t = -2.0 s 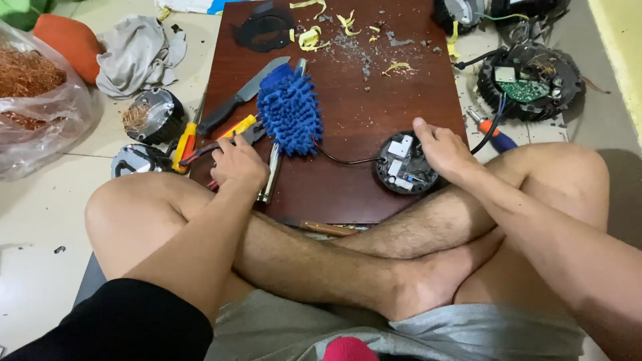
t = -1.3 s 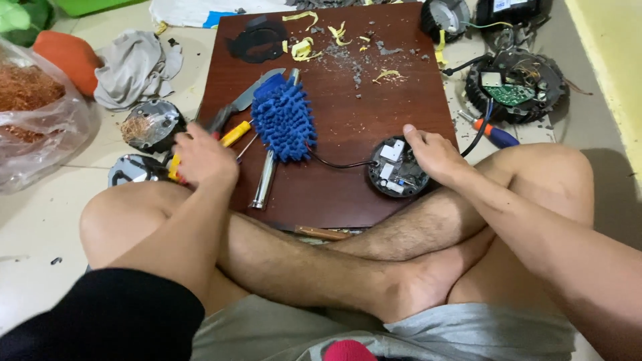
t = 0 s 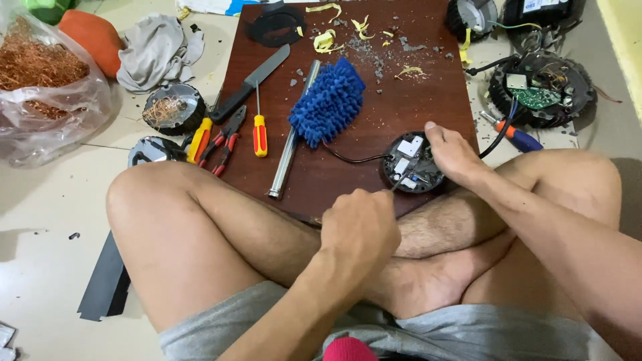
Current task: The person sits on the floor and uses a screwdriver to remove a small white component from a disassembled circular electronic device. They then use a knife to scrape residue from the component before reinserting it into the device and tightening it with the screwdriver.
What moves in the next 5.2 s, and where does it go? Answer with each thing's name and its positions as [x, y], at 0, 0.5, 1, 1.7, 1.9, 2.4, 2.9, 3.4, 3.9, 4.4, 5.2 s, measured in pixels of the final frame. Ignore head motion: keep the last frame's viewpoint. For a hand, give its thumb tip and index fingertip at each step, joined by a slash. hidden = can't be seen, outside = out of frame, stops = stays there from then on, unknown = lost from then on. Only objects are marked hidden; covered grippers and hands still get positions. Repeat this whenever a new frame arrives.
round black electronic device with cable: [414, 162] [414, 162] [420, 162] [425, 169] [423, 169] [424, 164] [442, 148] [422, 148] [410, 158] [406, 163] [405, 165]
yellow and red screwdriver: [260, 125] [260, 125] [260, 125] [260, 125] [260, 125] [260, 125] [260, 125] [262, 113] [273, 121] [372, 188] [381, 202]
purple-handled screwdriver: [386, 196] [382, 197] [377, 199] [371, 175] [369, 168] [381, 169] [396, 170] [315, 175] stops
small white component: [409, 146] [409, 146] [409, 146] [409, 146] [409, 146] [409, 146] [450, 130] [434, 131] [420, 143] [413, 152] [413, 152]
left hand: [382, 209]/[380, 214] [402, 200]/[407, 204] [375, 203]/[377, 200] [395, 168]/[379, 166] [364, 165]/[368, 166] [392, 190]/[386, 187] [383, 184]/[386, 186] [278, 127]/[262, 122] [267, 123]/[269, 134] [383, 197]/[383, 188] [396, 207]/[392, 201]
right hand: [427, 122]/[432, 129] [427, 125]/[428, 131] [429, 121]/[429, 129] [428, 131]/[436, 146] [426, 128]/[425, 142] [428, 123]/[426, 136] [471, 116]/[470, 129] [435, 119]/[455, 138] [430, 125]/[432, 134] [417, 132]/[417, 141] [420, 137]/[414, 151]

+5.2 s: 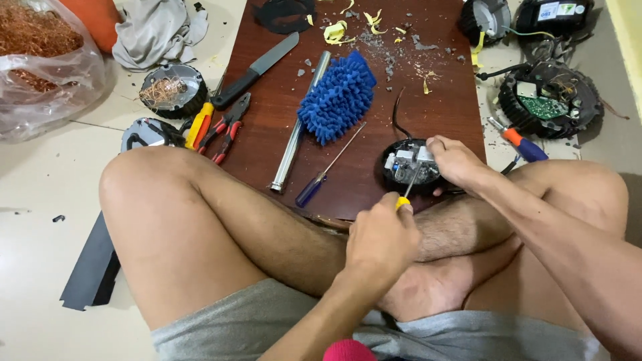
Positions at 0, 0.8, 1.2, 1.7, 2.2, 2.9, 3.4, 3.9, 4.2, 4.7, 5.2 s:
yellow and red screwdriver: [402, 205] [400, 215] [388, 204] [386, 202] [390, 209] [382, 209] [380, 204] [389, 209] stops
left hand: [408, 209]/[400, 202] [390, 202]/[407, 212] [394, 209]/[381, 220] [389, 217]/[376, 211] [392, 220]/[377, 208] [388, 217]/[376, 221] [386, 210]/[373, 217] [386, 202]/[375, 220] [390, 203]/[379, 218] [383, 199]/[387, 218] [406, 216]/[373, 209]

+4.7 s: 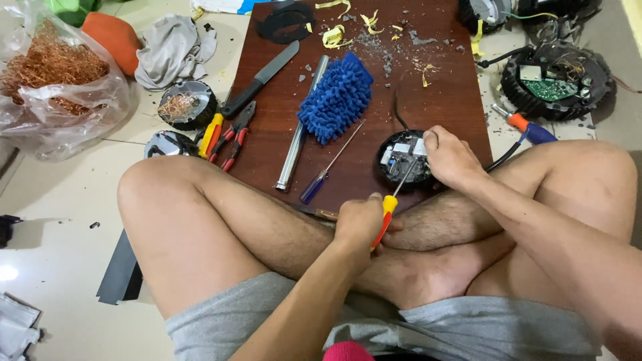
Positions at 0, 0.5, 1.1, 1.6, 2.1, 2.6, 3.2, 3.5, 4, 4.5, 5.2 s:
yellow and red screwdriver: [387, 207] [385, 203] [386, 200] [383, 195] [385, 206] [339, 160] [358, 167] stops
left hand: [378, 194]/[385, 213] [400, 209]/[370, 205] [386, 191]/[384, 212] [393, 196]/[366, 197] [393, 196]/[392, 219] [351, 172]/[332, 163] [405, 163]/[410, 166] [413, 165]/[403, 167] [412, 165]/[406, 169] [415, 163]/[405, 164] [415, 167]/[409, 170]

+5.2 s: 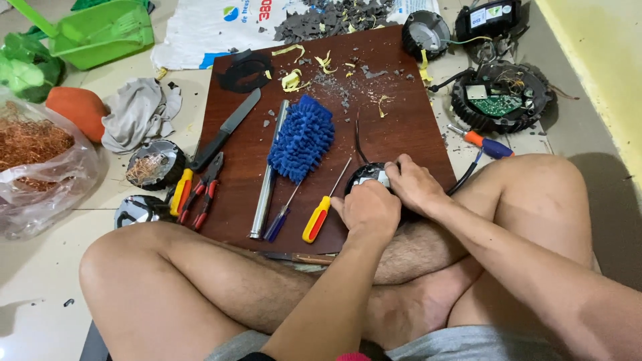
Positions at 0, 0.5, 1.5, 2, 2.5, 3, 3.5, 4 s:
round black electronic device with cable: [375, 190] [380, 189] [374, 191] [377, 190] [371, 189] [372, 201] [370, 189] [386, 155]
small white component: [383, 178] [383, 178] [383, 178] [383, 178] [377, 174] [372, 183] [350, 163] [325, 193]
left hand: [378, 197]/[375, 199] [377, 193]/[374, 197] [204, 170]/[220, 179] [303, 216]/[280, 205] [340, 194]/[341, 190] [371, 192]/[364, 180] [349, 179]/[344, 171] [323, 207]/[329, 204]
right hand: [391, 165]/[394, 171] [391, 167]/[395, 172] [384, 161]/[398, 165] [383, 159]/[405, 164] [378, 155]/[386, 165] [377, 161]/[383, 168] [373, 157]/[377, 171] [407, 133]/[418, 146]

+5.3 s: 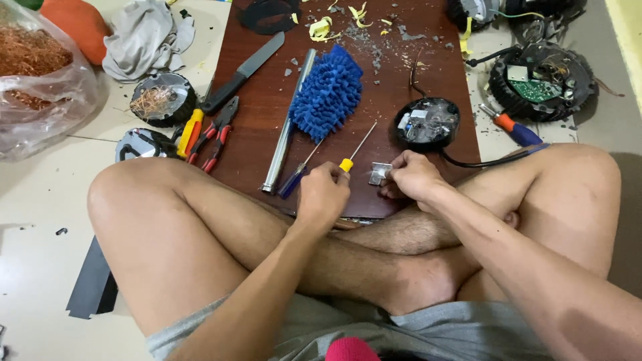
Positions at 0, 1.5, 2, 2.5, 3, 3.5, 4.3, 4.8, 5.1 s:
yellow and red screwdriver: [343, 168] [324, 155] stops
blue microfiber mitt: [326, 92] [326, 92] [326, 92] [329, 79] [332, 87] stops
wooden-handled knife: hidden [330, 218] [330, 188] [292, 128] [260, 75] [320, 165] [318, 174] stops
left hand: [345, 178]/[345, 179] [325, 214]/[322, 208] [344, 166]/[329, 169] [289, 149]/[280, 124] [269, 82]/[251, 83] [347, 176]/[345, 174] [342, 177]/[339, 181] [347, 187]/[347, 189] [343, 179]/[343, 179]
right hand: [390, 176]/[387, 169] [391, 173]/[391, 172] [389, 169]/[387, 167] [391, 170]/[389, 165] [394, 165]/[394, 161] [399, 170]/[389, 166] stops

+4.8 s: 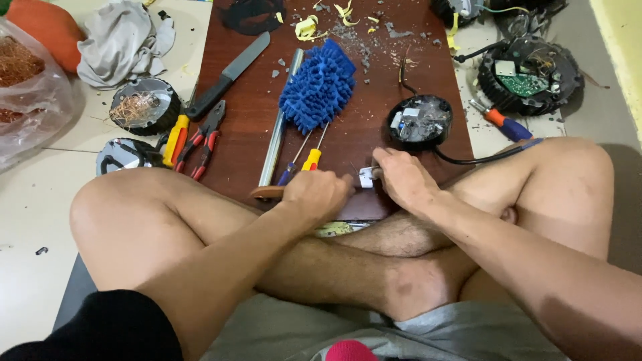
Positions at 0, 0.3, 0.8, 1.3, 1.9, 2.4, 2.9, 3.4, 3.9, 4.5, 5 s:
small white component: [367, 178] [366, 178] [368, 178] [366, 181] [365, 178] [368, 182] [367, 184] [361, 176] [366, 186] [366, 190] [361, 193]
wooden-handled knife: [306, 189] [306, 184] [306, 185] [306, 182] [300, 178] [302, 181] [302, 181] [284, 170] [295, 171] [304, 184] [301, 192]
left hand: [335, 189]/[335, 191] [331, 181]/[331, 181] [333, 186]/[331, 184] [335, 185]/[331, 182] [326, 179]/[329, 181] [326, 186]/[329, 188] [325, 191]/[328, 187] [318, 162]/[311, 171] [323, 167]/[321, 167] [343, 191]/[334, 185] [339, 191]/[332, 189]
right hand: [389, 172]/[375, 169] [392, 169]/[377, 169] [390, 176]/[384, 176] [390, 177]/[381, 179] [385, 177]/[380, 177] [389, 178]/[380, 177] [391, 181]/[378, 177] [378, 177]/[384, 176] [371, 185]/[373, 177] [378, 193]/[379, 179] [373, 196]/[376, 187]

